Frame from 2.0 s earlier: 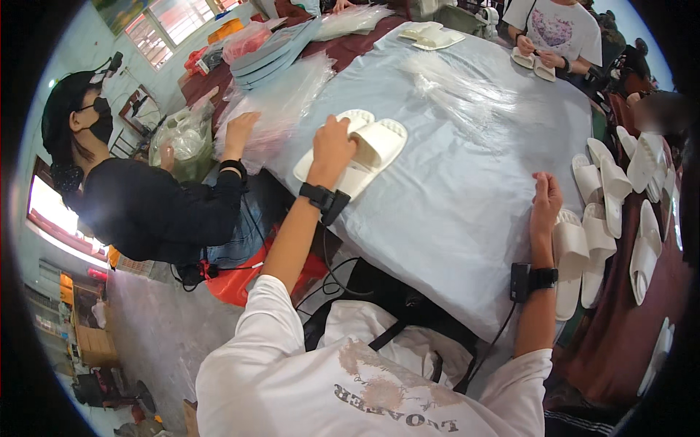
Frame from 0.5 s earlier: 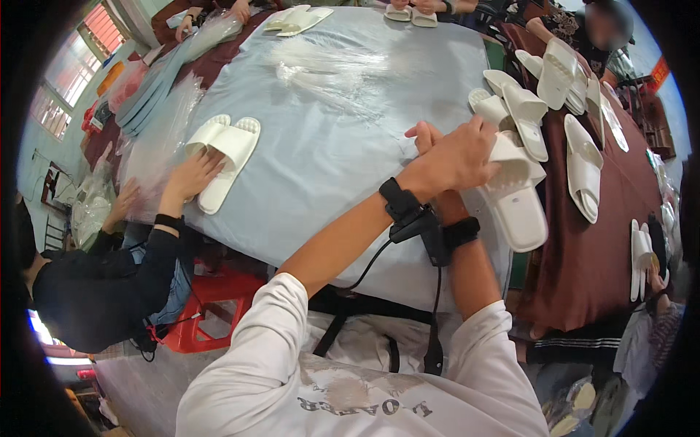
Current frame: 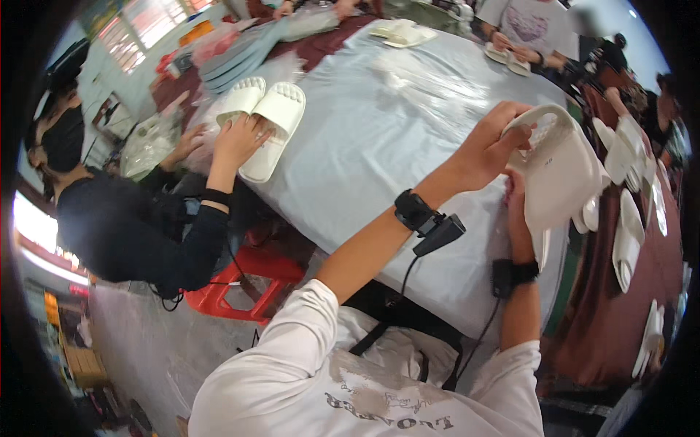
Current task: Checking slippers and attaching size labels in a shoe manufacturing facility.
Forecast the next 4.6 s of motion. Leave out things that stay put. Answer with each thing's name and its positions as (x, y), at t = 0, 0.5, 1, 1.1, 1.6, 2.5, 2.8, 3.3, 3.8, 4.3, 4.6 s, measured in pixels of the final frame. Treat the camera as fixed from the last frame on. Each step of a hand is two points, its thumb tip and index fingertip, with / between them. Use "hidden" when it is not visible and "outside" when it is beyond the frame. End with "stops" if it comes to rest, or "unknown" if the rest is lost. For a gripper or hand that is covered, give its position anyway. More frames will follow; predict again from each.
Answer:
white slide slipper: (558, 164) (479, 140) (484, 189) (495, 192) (490, 203) (480, 216) stops
white slide slipper: (541, 235) (458, 202) (439, 203) (439, 203) (431, 200) (435, 204) stops
left hand: (525, 129)/(534, 124) (444, 114)/(453, 106) (489, 177)/(497, 135) (482, 190)/(495, 139) (444, 187)/(455, 155) (465, 170)/(463, 161) (459, 156)/(456, 153) (457, 158)/(455, 154) (458, 157)/(457, 154) (483, 163)/(483, 159) (484, 165)/(483, 160)
right hand: (513, 172)/(508, 167) (495, 177)/(483, 177) (501, 179)/(495, 174) (507, 179)/(505, 175) (502, 192)/(511, 192) (518, 171)/(505, 173) (532, 168)/(515, 165) (544, 169)/(528, 159) (539, 167)/(530, 156) (502, 171)/(496, 167) (497, 174)/(494, 172)

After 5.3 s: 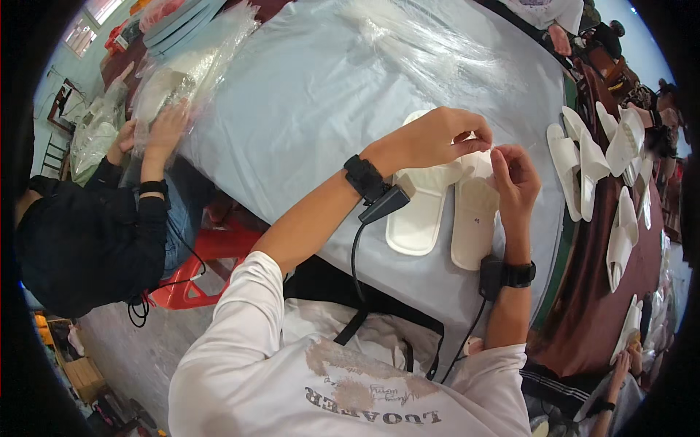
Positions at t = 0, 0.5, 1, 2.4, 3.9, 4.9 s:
left hand: (487, 151)/(487, 141) (484, 149)/(486, 142) (482, 153)/(486, 144) (479, 162)/(477, 150) (481, 173)/(487, 162) (475, 173)/(476, 166)
right hand: (495, 155)/(495, 153) (494, 155)/(492, 153) (491, 154)/(490, 153) (491, 156)/(492, 159) (499, 161)/(491, 160) (489, 159)/(486, 166)

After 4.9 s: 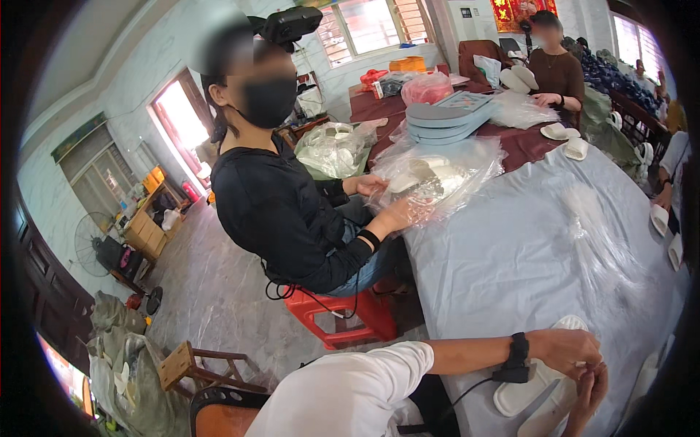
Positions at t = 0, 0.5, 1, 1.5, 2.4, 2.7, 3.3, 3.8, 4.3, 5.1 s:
left hand: (577, 377)/(581, 371) (586, 372)/(589, 366) (584, 373)/(585, 367) (582, 375)/(586, 370) (591, 365)/(591, 363) (589, 365)/(589, 361) (587, 364)/(589, 362) (591, 361)/(597, 357) stops
right hand: (593, 370)/(588, 375) (603, 370)/(596, 375) (599, 372)/(594, 376) (601, 376)/(598, 376) (601, 372)/(598, 374) (599, 372)/(597, 372) (597, 369)/(597, 363) (598, 370)/(596, 370) (592, 366)/(596, 362) (592, 367)/(597, 364)

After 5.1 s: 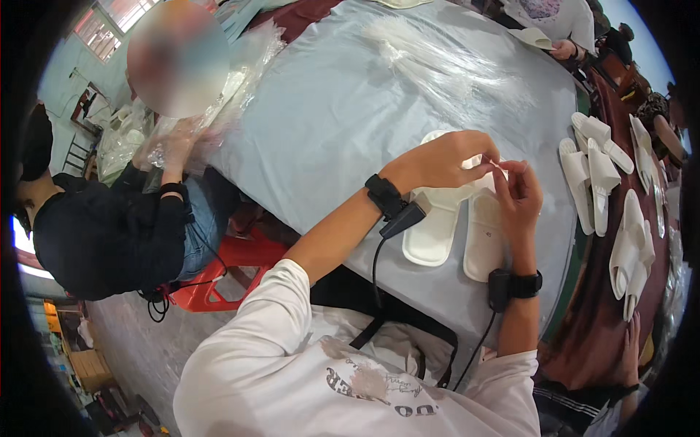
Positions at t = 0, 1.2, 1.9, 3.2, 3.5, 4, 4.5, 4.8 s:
right hand: (497, 172)/(502, 167) (509, 171)/(505, 174) (509, 174)/(506, 181) (500, 175)/(501, 178) (511, 175)/(510, 175) (504, 173)/(505, 173) (524, 168)/(516, 165) (540, 163)/(529, 164)

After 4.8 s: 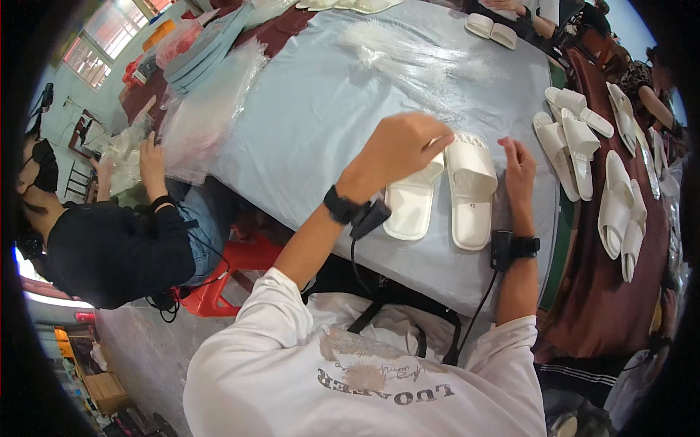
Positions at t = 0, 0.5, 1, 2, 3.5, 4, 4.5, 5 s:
white slide slipper: (471, 190) (420, 192) (317, 138) (210, 115) stops
white slide slipper: (413, 184) (372, 163) (283, 131) (186, 110) stops
white slide slipper: (581, 147) (581, 147) (581, 147) (577, 149) (413, 159) (414, 164) (405, 172) (399, 179)
white slide slipper: (555, 152) (555, 152) (555, 152) (555, 152) (489, 143) (477, 161) (487, 168) (499, 164)
left hand: (453, 152)/(452, 139) (406, 167)/(414, 153) (290, 121)/(296, 108) (521, 156)/(524, 141) (423, 153)/(415, 110) (434, 159)/(438, 123) (432, 158)/(435, 128) (428, 130)/(425, 127)
right hand: (513, 137)/(504, 140) (476, 148)/(466, 157) (498, 142)/(487, 141) (588, 182)/(576, 189) (485, 153)/(495, 155) (493, 147)/(503, 141) (504, 160)/(512, 152) (514, 164)/(520, 137)

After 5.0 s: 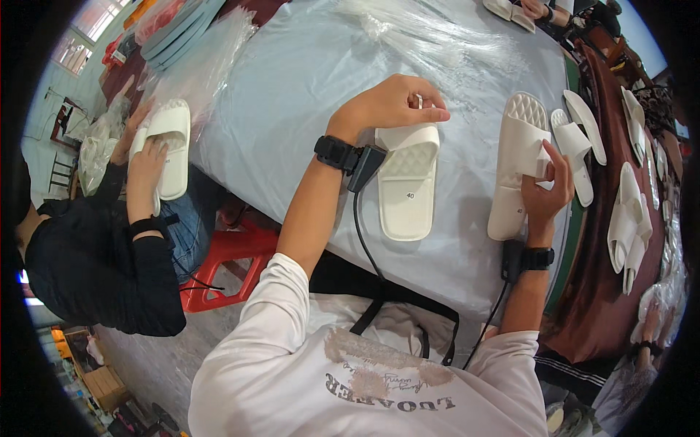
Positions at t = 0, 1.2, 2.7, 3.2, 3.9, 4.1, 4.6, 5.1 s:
white slide slipper: (520, 164) (486, 176) stops
left hand: (445, 119)/(440, 114) (446, 119)/(447, 119) (485, 160)/(493, 147) (408, 62)/(416, 60) (394, 62)/(396, 59) (386, 60)/(388, 53) (413, 73)/(408, 51) (457, 126)/(468, 111)
right hand: (534, 165)/(546, 140) (487, 167)/(491, 155) (485, 158)/(494, 156) (533, 137)/(522, 138) (557, 155)/(556, 123) (549, 150)/(542, 125) (536, 148)/(528, 128) (507, 147)/(502, 136)

